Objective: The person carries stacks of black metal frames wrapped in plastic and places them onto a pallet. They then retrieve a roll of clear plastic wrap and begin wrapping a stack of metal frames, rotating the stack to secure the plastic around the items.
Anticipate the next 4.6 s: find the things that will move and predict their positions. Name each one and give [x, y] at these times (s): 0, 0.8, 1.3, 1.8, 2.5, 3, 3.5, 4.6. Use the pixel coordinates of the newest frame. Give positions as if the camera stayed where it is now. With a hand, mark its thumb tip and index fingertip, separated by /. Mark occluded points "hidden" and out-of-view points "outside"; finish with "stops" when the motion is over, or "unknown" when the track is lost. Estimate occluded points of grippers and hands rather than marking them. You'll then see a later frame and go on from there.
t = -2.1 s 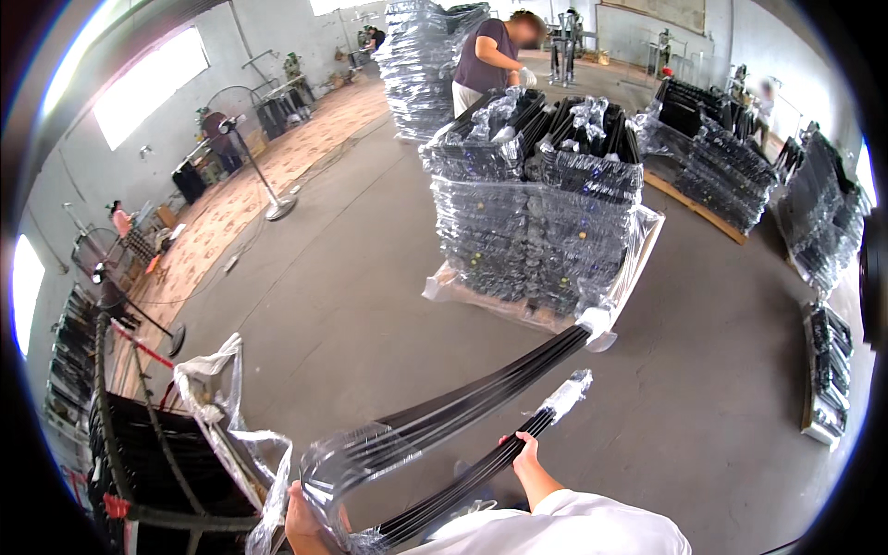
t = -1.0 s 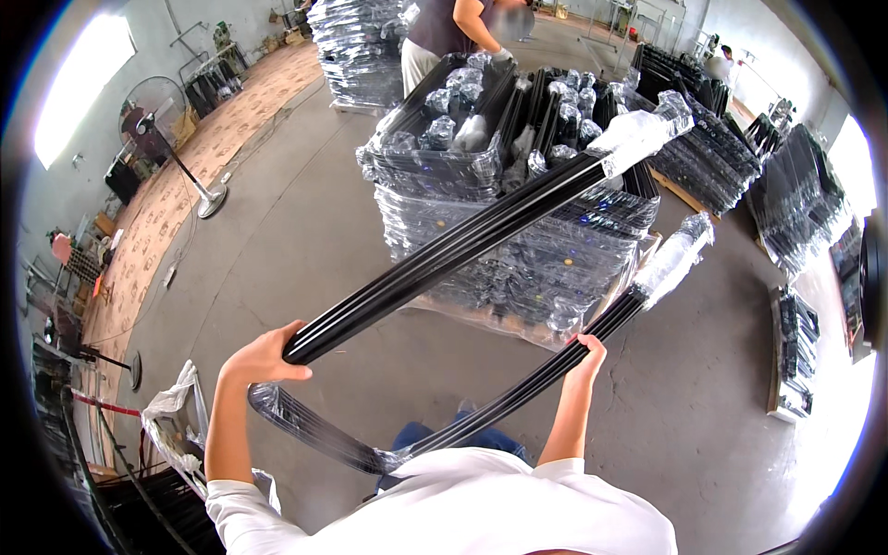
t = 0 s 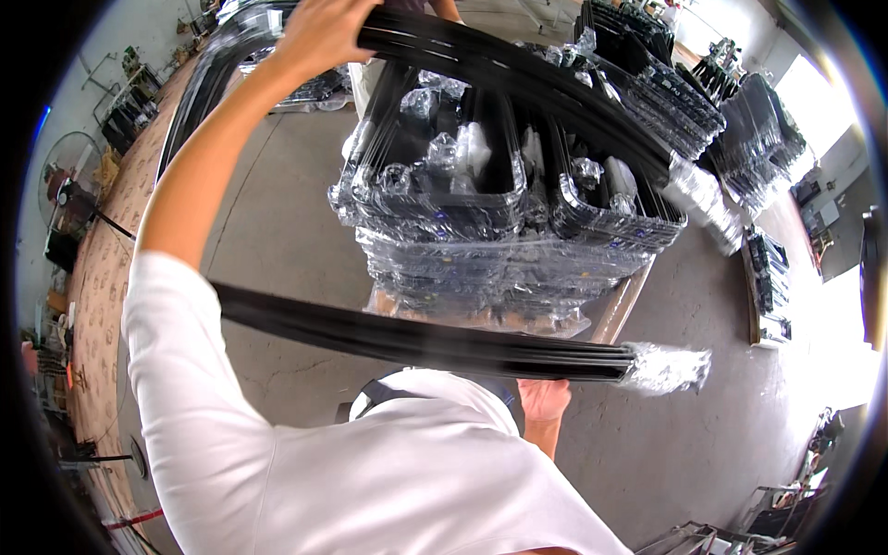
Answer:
bundle of black U-shaped metal frames with wrapped ends: [465, 58] [510, 66] [527, 97] [547, 84] [507, 40] [468, 82] [466, 89] [462, 89]
left hand: [370, 45]/[377, 8] [454, 50]/[469, 26] [468, 88]/[483, 71] [495, 184]/[525, 165] [377, 54]/[385, 42] [335, 108]/[350, 121] [362, 171]/[331, 146] [343, 162]/[334, 166]
right hand: [573, 375]/[551, 359] [471, 215]/[475, 205] [452, 186]/[454, 186] [505, 271]/[509, 248] [545, 128]/[572, 125] [458, 154]/[493, 152] [460, 165]/[495, 159] [465, 181]/[494, 174]

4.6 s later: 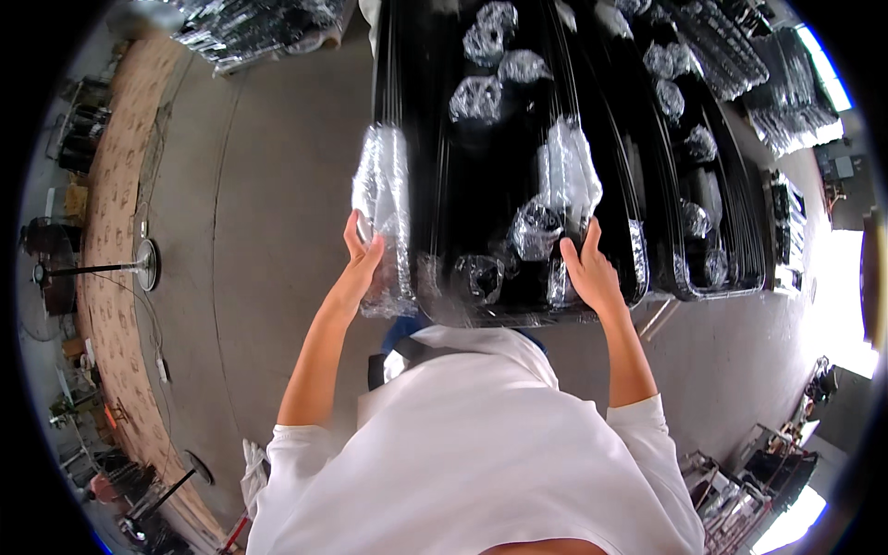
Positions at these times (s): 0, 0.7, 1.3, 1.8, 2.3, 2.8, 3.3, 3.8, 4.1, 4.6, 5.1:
bundle of black U-shaped metal frames with wrapped ends: [558, 90] [542, 42] [553, 76] [552, 81] [549, 90] [550, 75] [542, 67] stops
left hand: [380, 235]/[356, 218] [400, 230]/[399, 228] [417, 253]/[379, 222] [384, 246]/[364, 218] [375, 252]/[361, 230] [387, 257]/[352, 220] [537, 365]/[558, 344] outside unknown
right hand: [563, 243]/[592, 219] [392, 204]/[388, 180] [460, 198]/[450, 181] [549, 261]/[592, 224] [548, 270]/[583, 228] [556, 255]/[601, 212] [602, 371]/[607, 353] outside outside [750, 510]/[761, 509] [697, 422]/[698, 415]

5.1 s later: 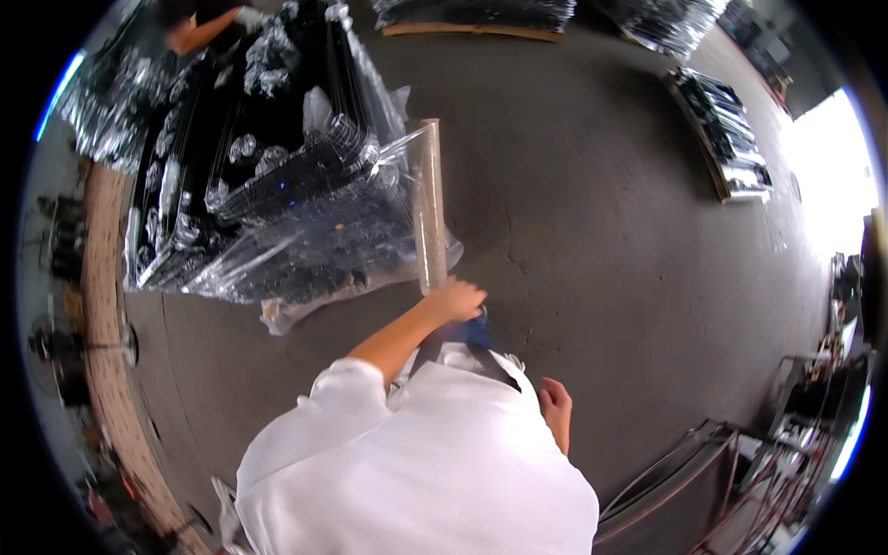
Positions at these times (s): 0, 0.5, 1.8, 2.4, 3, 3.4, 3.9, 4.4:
left hand: [475, 315]/[479, 298] [518, 261]/[508, 250] [658, 131]/[657, 126] [645, 176]/[641, 178] [688, 170]/[685, 172] [761, 189]/[760, 191] [697, 203]/[697, 207] [689, 200]/[685, 203]
right hand: [543, 390]/[545, 380] [633, 293]/[628, 288] [711, 220]/[708, 215] [754, 250]/[753, 248] [732, 258]/[730, 259] [745, 282]/[743, 284] [744, 296]/[742, 300] [742, 258]/[740, 261]

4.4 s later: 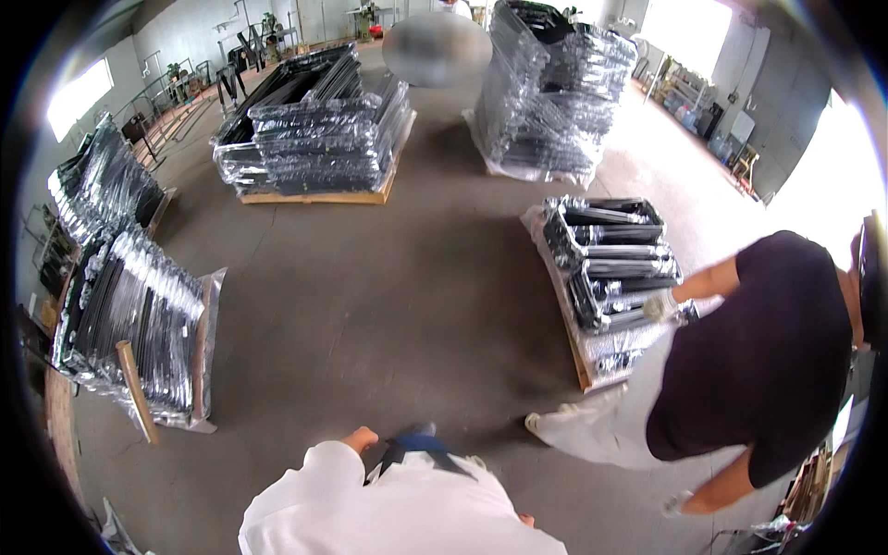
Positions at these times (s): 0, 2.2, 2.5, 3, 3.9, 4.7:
left hand: [372, 441]/[371, 443] [537, 309]/[536, 311] [548, 360]/[545, 364] [645, 349]/[641, 349] [706, 334]/[706, 337] [741, 223]/[739, 225]
right hand: [513, 515]/[513, 516] [575, 432]/[573, 432] [636, 430]/[634, 430] [702, 451]/[699, 454] [772, 390]/[771, 392] [756, 298]/[755, 299]

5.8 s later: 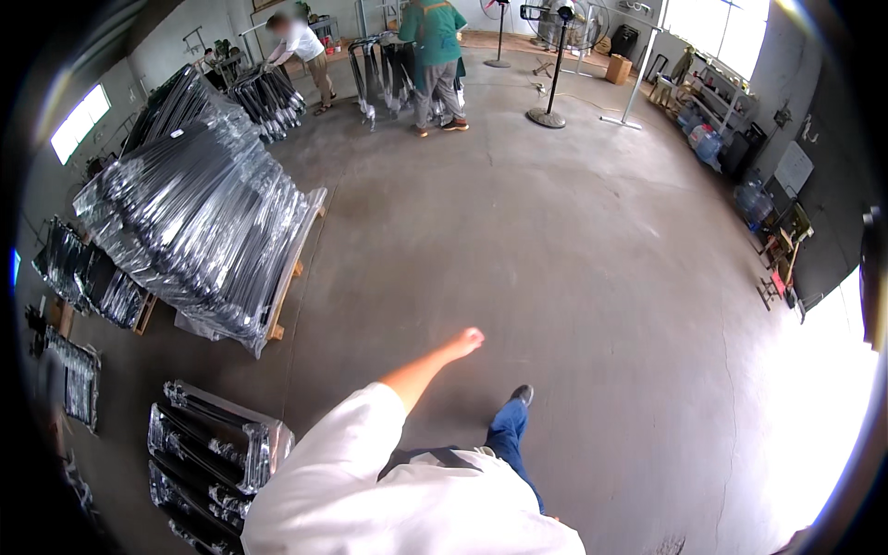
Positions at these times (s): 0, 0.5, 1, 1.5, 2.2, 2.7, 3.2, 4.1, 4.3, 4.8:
left hand: [468, 338]/[468, 340] [442, 333]/[441, 339] [495, 233]/[493, 237] [518, 169]/[519, 173] [478, 178]/[482, 182] [420, 113]/[420, 118] [371, 130]/[374, 134] [328, 95]/[328, 100] [326, 100]/[326, 105] [349, 85]/[349, 86]
right hand: [526, 510]/[525, 509] [625, 356]/[622, 358] [622, 291]/[621, 293] [606, 211]/[607, 212] [539, 143]/[538, 145] [502, 142]/[504, 144] [390, 92]/[391, 96] [393, 106]/[394, 107] [382, 85]/[383, 87] [384, 114]/[383, 118]

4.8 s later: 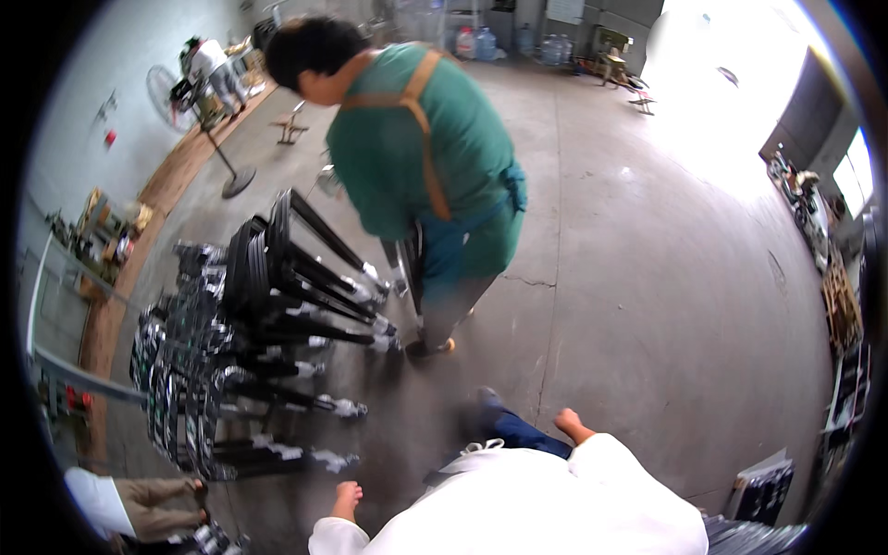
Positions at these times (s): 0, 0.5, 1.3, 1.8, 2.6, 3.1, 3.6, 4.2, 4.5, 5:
left hand: [356, 482]/[359, 482] [496, 346]/[499, 345] [566, 171]/[567, 172] [527, 128]/[528, 130] [506, 55]/[507, 57] [471, 66]/[473, 66] [454, 36]/[454, 37] [451, 21]/[450, 23] stops
right hand: [558, 420]/[558, 422] [609, 379]/[608, 381] [662, 268]/[661, 271] [633, 147]/[633, 150] [569, 100]/[569, 102] [513, 36]/[513, 37] [473, 15]/[471, 16] outside outside outside

